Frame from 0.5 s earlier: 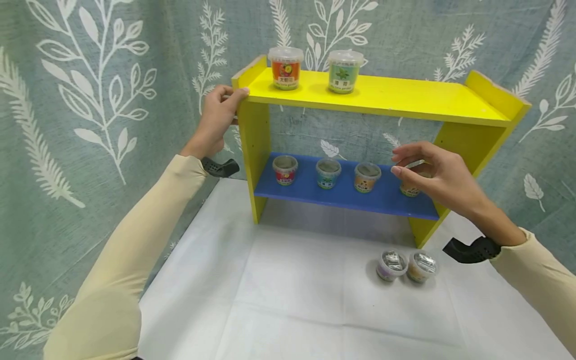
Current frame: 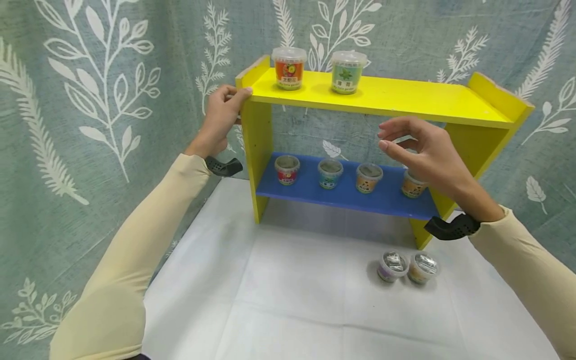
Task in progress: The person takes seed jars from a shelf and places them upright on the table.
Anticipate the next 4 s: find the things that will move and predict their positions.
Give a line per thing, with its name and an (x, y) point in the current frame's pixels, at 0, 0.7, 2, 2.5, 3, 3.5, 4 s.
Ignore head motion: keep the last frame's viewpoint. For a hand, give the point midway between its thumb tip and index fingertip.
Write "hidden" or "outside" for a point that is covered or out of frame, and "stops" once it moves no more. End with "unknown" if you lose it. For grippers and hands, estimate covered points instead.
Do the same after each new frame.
right hand: (369, 138) (357, 100) (346, 56) (338, 59) (339, 60) (340, 61) (347, 59)

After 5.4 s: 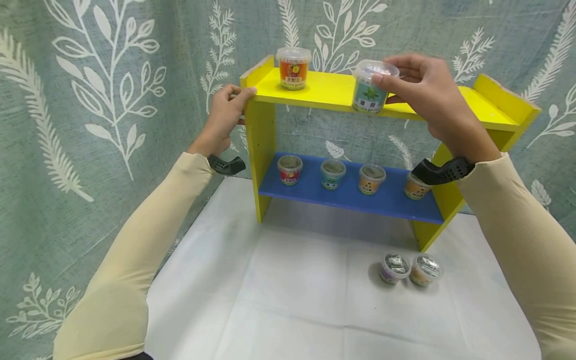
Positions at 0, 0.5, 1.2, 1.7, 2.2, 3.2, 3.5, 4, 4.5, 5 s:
green-label seed jar: (372, 87) (374, 94) (370, 123) (371, 138) (371, 156) (370, 184) (370, 193) (371, 206) (370, 218) (369, 229)
right hand: (366, 75) (369, 84) (365, 113) (366, 128) (364, 148) (362, 176) (362, 187) (364, 199) (363, 211) (361, 225)

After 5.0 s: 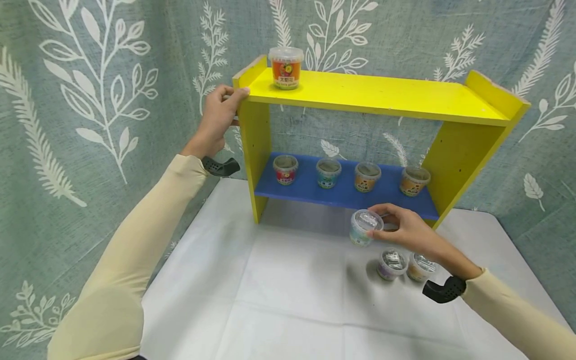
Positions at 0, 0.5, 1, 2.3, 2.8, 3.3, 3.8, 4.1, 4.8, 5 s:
green-label seed jar: (364, 227) (366, 234) (365, 244) (359, 254) (359, 257) stops
right hand: (357, 223) (358, 228) (355, 238) (349, 250) (350, 253) (349, 253) (353, 241) (355, 222) (348, 180) (340, 168)

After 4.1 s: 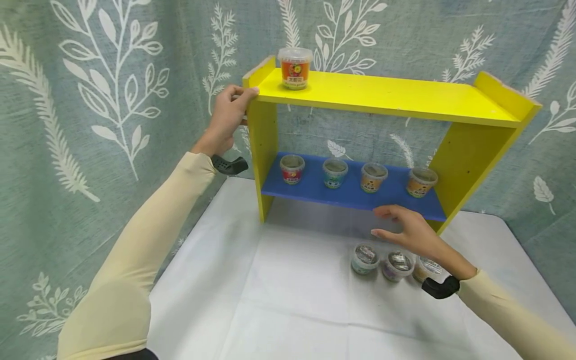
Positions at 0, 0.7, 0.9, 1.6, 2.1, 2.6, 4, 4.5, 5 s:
red sunflower-label seed jar: (295, 68) (295, 68) (295, 68) (295, 68) (295, 68) (295, 68) (295, 69) (300, 71) (309, 75)
right hand: (362, 222) (355, 180) (348, 168) (319, 100) (305, 69) (300, 60) (283, 59) (287, 62) (297, 64)

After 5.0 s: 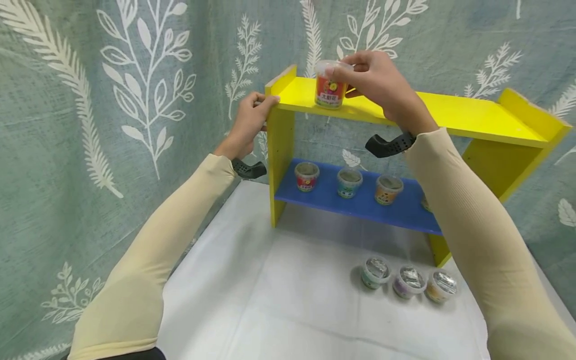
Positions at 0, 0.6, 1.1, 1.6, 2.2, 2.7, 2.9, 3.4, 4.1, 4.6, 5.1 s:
red sunflower-label seed jar: (332, 85) (347, 98) (349, 117) (351, 138) (355, 160) (356, 178) (357, 186) (356, 201) (356, 222) (355, 229) (352, 242)
right hand: (321, 74) (336, 88) (340, 105) (343, 127) (347, 148) (348, 168) (348, 175) (348, 194) (345, 214) (344, 225) (341, 238)

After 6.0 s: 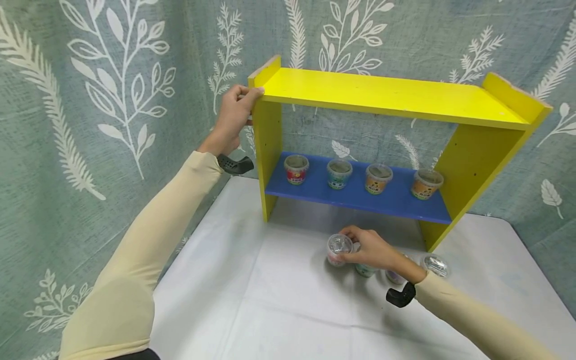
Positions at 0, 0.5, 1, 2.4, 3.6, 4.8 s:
right hand: (327, 246) (326, 250) (327, 249) (388, 184) (405, 175) (409, 182)

